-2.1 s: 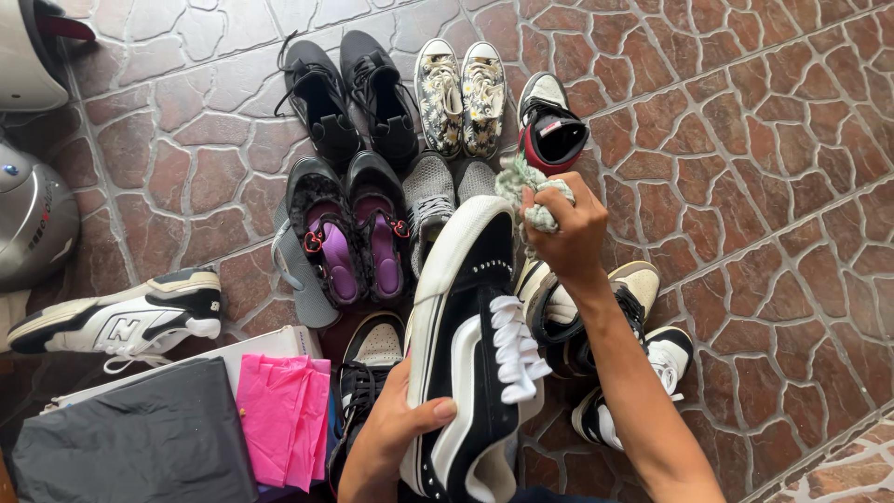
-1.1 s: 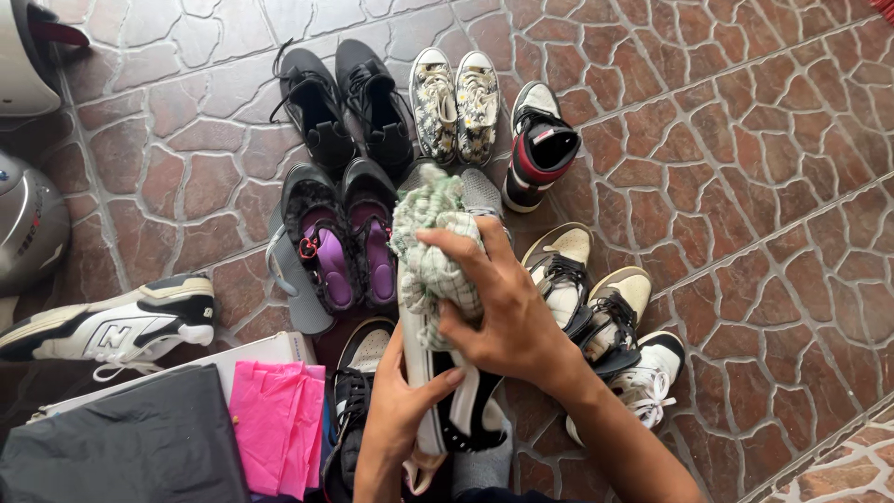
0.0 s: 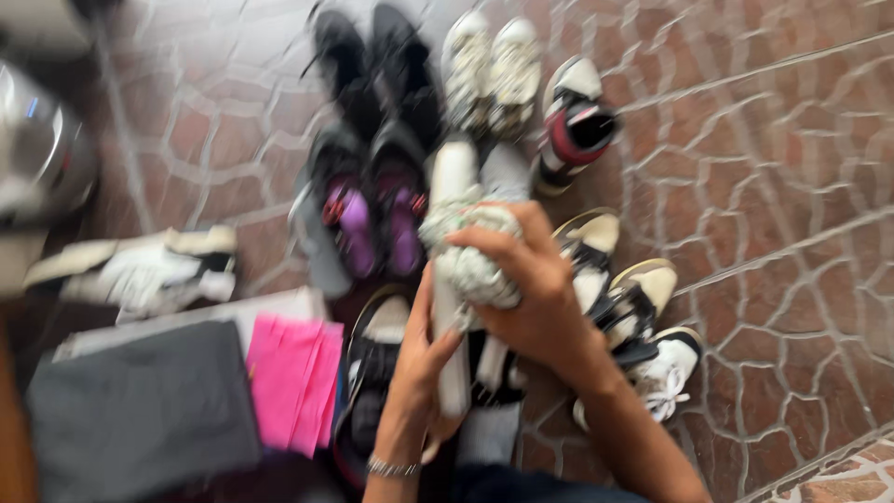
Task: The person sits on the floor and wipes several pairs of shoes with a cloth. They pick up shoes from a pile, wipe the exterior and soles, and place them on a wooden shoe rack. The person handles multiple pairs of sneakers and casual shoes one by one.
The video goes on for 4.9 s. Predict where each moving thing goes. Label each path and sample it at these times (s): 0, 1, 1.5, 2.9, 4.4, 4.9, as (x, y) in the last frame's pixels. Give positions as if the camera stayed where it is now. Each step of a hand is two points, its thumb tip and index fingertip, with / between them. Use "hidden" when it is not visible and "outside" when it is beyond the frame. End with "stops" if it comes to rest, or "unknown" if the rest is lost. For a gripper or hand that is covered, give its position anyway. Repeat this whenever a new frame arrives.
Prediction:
black and white Vans sneaker: (464, 300) (362, 301) (409, 277) (402, 270) (466, 292) (366, 314)
white and green checked cloth: (472, 254) (424, 414) (468, 387) (458, 279) (547, 241) (504, 386)
left hand: (458, 331)/(437, 259) (316, 314)/(364, 274) (387, 299)/(427, 271) (477, 338)/(383, 275) (403, 341)/(455, 305) (338, 342)/(372, 290)
right hand: (459, 283)/(453, 234) (411, 431)/(412, 406) (450, 392)/(462, 388) (449, 284)/(446, 248) (524, 247)/(533, 234) (495, 405)/(495, 396)

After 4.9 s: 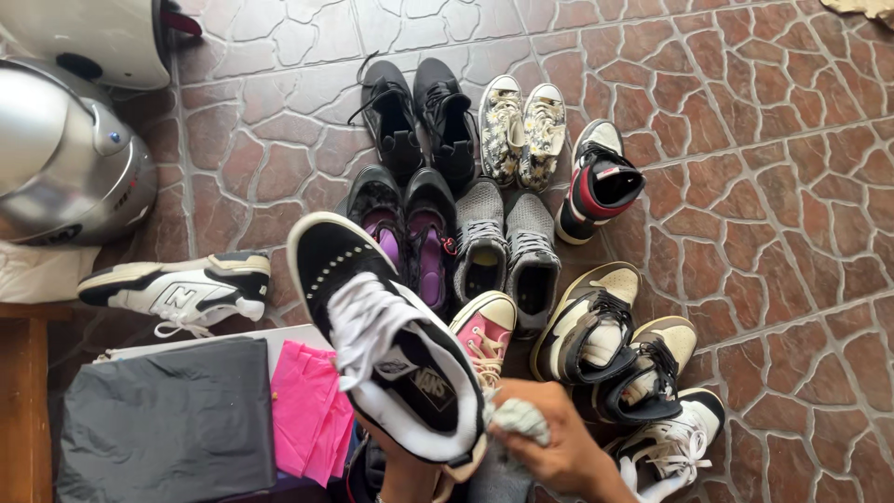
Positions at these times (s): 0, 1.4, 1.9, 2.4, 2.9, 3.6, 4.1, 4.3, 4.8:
black and white Vans sneaker: (388, 338) (440, 340) (462, 342) (392, 339) outside hidden outside outside outside
white and green checked cloth: (517, 419) (558, 378) (559, 354) (524, 425) (425, 495) outside hidden hidden hidden
left hand: (361, 362)/(396, 316) (403, 348)/(437, 325) (424, 357)/(461, 329) (363, 341)/(396, 300) outside/(82, 487) outside outside outside outside
right hand: (507, 437)/(507, 429) (561, 387)/(545, 360) (558, 377)/(550, 347) (496, 442)/(503, 421) outside/(384, 413) outside outside outside outside

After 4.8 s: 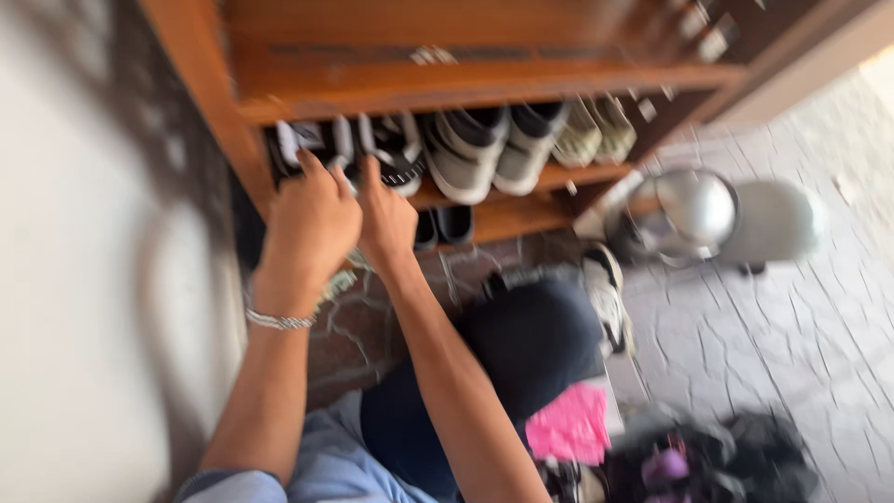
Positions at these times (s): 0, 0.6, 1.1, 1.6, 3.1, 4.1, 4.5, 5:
black and white Vans sneaker: (313, 145) (321, 142) (543, 163) hidden hidden hidden hidden hidden
white and green checked cloth: hidden (344, 270) (631, 321) outside outside outside outside outside
left hand: (335, 174)/(300, 161) (340, 184)/(325, 186) (663, 221)/(646, 229) outside outside outside outside outside
right hand: (350, 193)/(369, 170) (337, 203)/(350, 209) (613, 300)/(620, 251) outside outside outside outside outside

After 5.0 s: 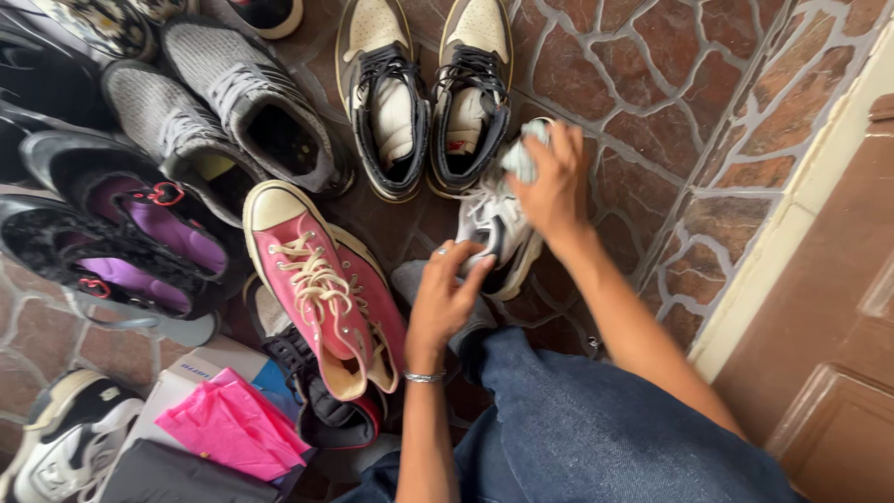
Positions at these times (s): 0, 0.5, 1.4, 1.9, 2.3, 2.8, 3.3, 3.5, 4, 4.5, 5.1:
white and green checked cloth: (525, 151) (509, 114) (568, 171) (563, 197) (505, 209) (504, 259) (545, 201) (485, 233) (513, 237) (517, 243) (478, 277)
white and black New Balance sneaker: (503, 226) (508, 224) (552, 199) (521, 254) (474, 234) (460, 217) (464, 217) (432, 224) (434, 234) (425, 247) (464, 305)
left hand: (493, 255)/(484, 249) (509, 289)/(497, 287) (548, 232)/(547, 240) (478, 235)/(511, 220) (452, 228)/(476, 209) (387, 211)/(425, 195) (395, 221)/(435, 200) (377, 238)/(412, 217) (358, 247)/(386, 223) (340, 259)/(364, 238) (455, 268)/(454, 300)
right hand: (510, 168)/(520, 141) (505, 133)/(509, 104) (566, 172)/(576, 160) (539, 235)/(550, 175) (463, 250)/(490, 221) (483, 279)/(494, 258) (544, 220)/(561, 195) (458, 256)/(483, 228) (502, 243)/(522, 228) (518, 254)/(533, 236) (480, 309)/(479, 273)

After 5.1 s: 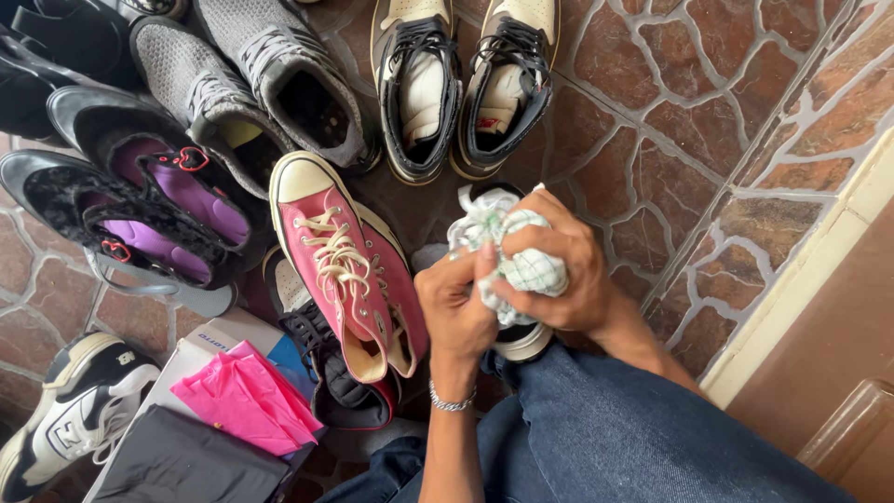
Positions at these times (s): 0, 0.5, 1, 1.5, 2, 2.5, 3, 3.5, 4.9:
white and green checked cloth: (517, 258) (520, 193) (492, 211) (528, 190) (554, 183) (492, 211) (524, 199) (524, 208) (491, 242)
white and black New Balance sneaker: (500, 286) (504, 267) (510, 276) (522, 272) (494, 243) (444, 256) (451, 251) (456, 250) (457, 263)
left hand: (494, 247)/(489, 281) (554, 295)/(531, 317) (573, 308)/(536, 336) (578, 295)/(541, 321) (424, 202)/(447, 244) (363, 188)/(400, 218) (353, 192)/(386, 224) (356, 190)/(408, 226) (373, 218)/(422, 244)
right hand: (518, 292)/(518, 254) (516, 202)/(526, 177) (478, 231)/(476, 206) (527, 191)/(534, 176) (554, 164)/(547, 165) (481, 201)/(494, 180) (509, 183)/(530, 181) (509, 206)/(520, 193) (473, 258)/(487, 230)

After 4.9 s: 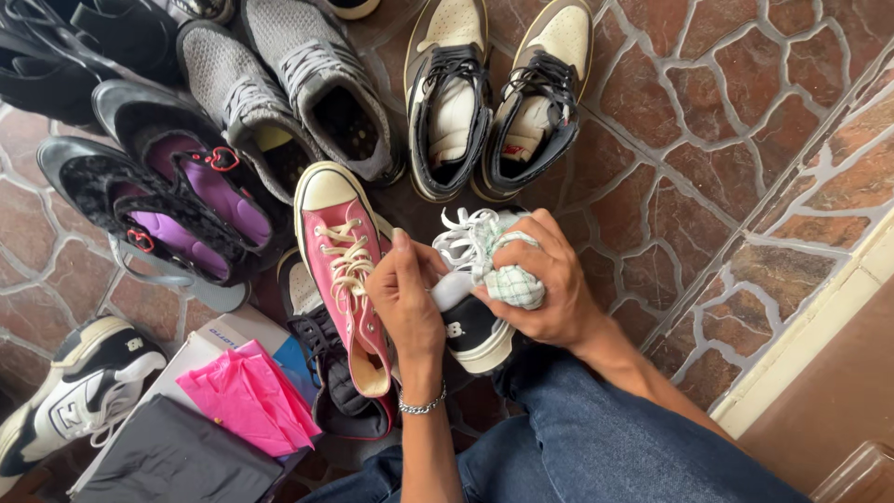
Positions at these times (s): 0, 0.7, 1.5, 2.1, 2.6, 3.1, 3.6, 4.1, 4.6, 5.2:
white and green checked cloth: (510, 272) (535, 233) (542, 214) (537, 237) (499, 288) (553, 210) (550, 221) (632, 188) (565, 249) (560, 242)
white and black New Balance sneaker: (475, 291) (485, 285) (506, 293) (492, 280) (498, 277) (518, 287) (527, 300) (533, 240) (538, 237) (515, 223)
left hand: (397, 241)/(441, 269) (425, 240)/(459, 278) (498, 260)/(483, 298) (387, 259)/(425, 288) (386, 262)/(421, 290) (426, 254)/(456, 287) (451, 256)/(472, 296) (433, 241)/(473, 236) (534, 247)/(504, 210) (453, 218)/(460, 197)
right hand: (492, 287)/(507, 261) (509, 251)/(519, 230) (525, 216)/(524, 215) (529, 246)/(522, 233) (488, 331)/(482, 295) (538, 209)/(538, 205) (524, 206)/(529, 190) (662, 163)/(655, 160) (554, 255)/(587, 240) (525, 257)/(547, 242)

